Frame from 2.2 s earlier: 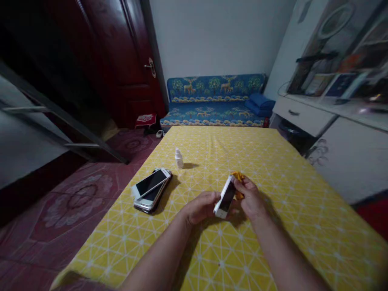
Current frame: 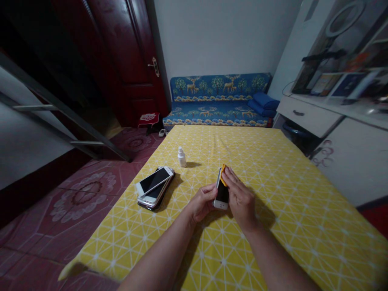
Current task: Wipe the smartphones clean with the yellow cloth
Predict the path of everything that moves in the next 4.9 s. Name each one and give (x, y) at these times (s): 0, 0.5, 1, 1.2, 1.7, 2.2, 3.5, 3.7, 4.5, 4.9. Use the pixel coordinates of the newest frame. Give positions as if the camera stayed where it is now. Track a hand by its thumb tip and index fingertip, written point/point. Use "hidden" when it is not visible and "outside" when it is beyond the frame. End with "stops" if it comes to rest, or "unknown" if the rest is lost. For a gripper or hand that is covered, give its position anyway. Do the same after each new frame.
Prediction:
small white smartphone: (222, 191) (218, 187) (221, 189) (219, 184) (211, 176) (208, 175) (223, 191) (225, 192) (214, 179) (222, 187)
yellow cloth: (224, 175) (216, 179) (219, 179) (216, 181) (208, 189) (217, 184) (224, 178) (230, 174) (211, 189) (230, 176)
left hand: (218, 189)/(225, 189) (214, 184)/(221, 184) (217, 185)/(222, 186) (215, 184)/(220, 183) (207, 179)/(213, 172) (204, 177)/(211, 171) (219, 190)/(225, 188) (221, 192)/(229, 189) (209, 180)/(213, 182) (216, 187)/(225, 182)
right hand: (231, 186)/(222, 173) (220, 191)/(214, 177) (224, 185)/(216, 176) (222, 186)/(213, 180) (215, 194)/(203, 190) (224, 189)/(213, 185) (228, 185)/(220, 179) (234, 180)/(227, 173) (220, 193)/(207, 191) (235, 180)/(227, 174)

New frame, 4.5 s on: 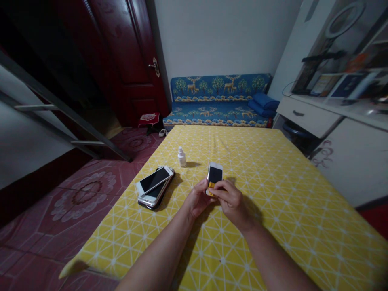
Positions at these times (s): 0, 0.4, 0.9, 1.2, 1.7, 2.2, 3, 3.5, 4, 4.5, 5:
small white smartphone: (214, 179) (222, 187) (222, 189) (225, 193) (217, 181) (213, 179) (208, 176) (211, 179) (208, 176) (220, 187) (225, 196)
yellow cloth: (211, 188) (230, 175) (234, 175) (237, 184) (227, 185) (225, 181) (221, 180) (222, 178) (213, 185) (227, 179) (238, 187)
left hand: (209, 180)/(213, 181) (216, 186)/(225, 182) (216, 189)/(223, 189) (217, 195)/(221, 196) (212, 187)/(210, 185) (215, 182)/(213, 183) (213, 181)/(208, 178) (211, 182)/(207, 184) (208, 180)/(205, 184) (220, 191)/(224, 183) (224, 194)/(229, 185)
right hand: (219, 192)/(207, 190) (235, 180)/(227, 173) (238, 178)/(233, 173) (239, 178)/(235, 172) (229, 182)/(224, 177) (230, 183)/(222, 180) (226, 185)/(216, 181) (228, 186)/(220, 178) (220, 192)/(207, 191) (233, 183)/(224, 179) (239, 183)/(231, 176)

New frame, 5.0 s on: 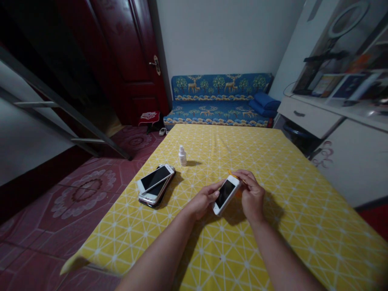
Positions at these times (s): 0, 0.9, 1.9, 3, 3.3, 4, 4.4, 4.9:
small white smartphone: (226, 195) (214, 184) (218, 190) (210, 180) (206, 178) (206, 180) (212, 184) (212, 184)
yellow cloth: (239, 186) (214, 184) (221, 178) (205, 195) (209, 191) (226, 190) stops
left hand: (225, 193)/(229, 184) (208, 178)/(220, 175) (213, 180)/(224, 184) (203, 176)/(215, 173) (200, 174)/(210, 169) (200, 174)/(211, 170) (205, 176)/(219, 177) (206, 175)/(219, 178)
right hand: (240, 182)/(232, 175) (223, 190)/(213, 186) (227, 185)/(217, 180) (212, 197)/(201, 200) (217, 194)/(206, 198) (229, 180)/(227, 177) (224, 182)/(226, 177) (229, 180)/(229, 178)

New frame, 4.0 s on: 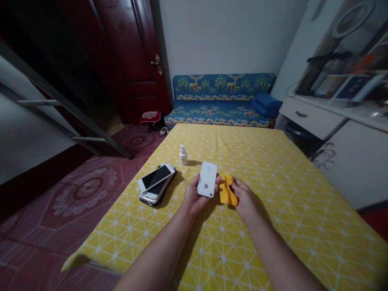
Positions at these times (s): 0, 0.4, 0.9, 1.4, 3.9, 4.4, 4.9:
small white smartphone: (207, 179) (213, 184) (213, 184) (210, 180) hidden (276, 173) (271, 170)
left hand: (201, 173)/(212, 170) (206, 176)/(220, 176) (207, 175)/(220, 178) (206, 175)/(215, 175) (214, 181)/(214, 176) stops

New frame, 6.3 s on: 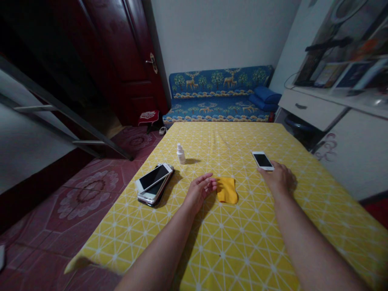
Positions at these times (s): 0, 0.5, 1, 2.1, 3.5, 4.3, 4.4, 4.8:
yellow cloth: (227, 190) (227, 190) (227, 190) (222, 188) (221, 195) (239, 176) (240, 176) (226, 177)
larger white smartphone: (153, 176) (153, 176) (153, 176) (160, 173) (205, 172) (212, 175) (210, 173) (213, 176)
left hand: (212, 179)/(212, 175) (212, 180)/(212, 175) (212, 179)/(212, 175) (164, 181)/(157, 164) (199, 166)/(204, 169) (206, 171)/(211, 168) (205, 171)/(215, 169) (206, 170)/(218, 174)
right hand: (260, 168)/(270, 163) (259, 168)/(270, 165) (258, 166)/(268, 161) (215, 184)/(218, 178) (218, 186)/(218, 177) (239, 175)/(238, 177) (242, 174)/(240, 174) (230, 181)/(221, 172)

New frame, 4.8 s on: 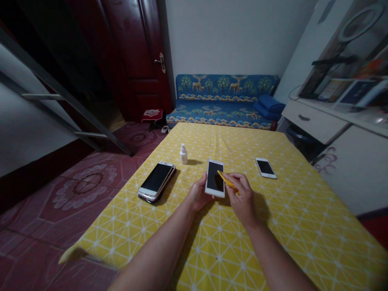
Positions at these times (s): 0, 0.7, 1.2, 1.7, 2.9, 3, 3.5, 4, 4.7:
yellow cloth: (228, 181) (221, 181) (234, 175) (228, 175) (219, 183) (219, 183) (217, 185) (212, 190) (214, 187)
larger white smartphone: (215, 179) (219, 183) (221, 185) (223, 189) (219, 183) (219, 182) (218, 182) (210, 174) (208, 173)
left hand: (208, 172)/(219, 177) (213, 176)/(223, 180) (216, 180)/(225, 175) (220, 184)/(230, 180) (215, 180)/(224, 183) (214, 180)/(223, 182) (212, 173)/(223, 177) (206, 171)/(212, 170) (204, 171)/(209, 169)
right hand: (231, 185)/(223, 175) (230, 186)/(216, 179) (239, 184)/(231, 170) (234, 183)/(224, 171) (228, 187)/(215, 181) (227, 188)/(215, 181) (225, 189)/(213, 186) (220, 193)/(208, 194) (222, 190)/(210, 190)

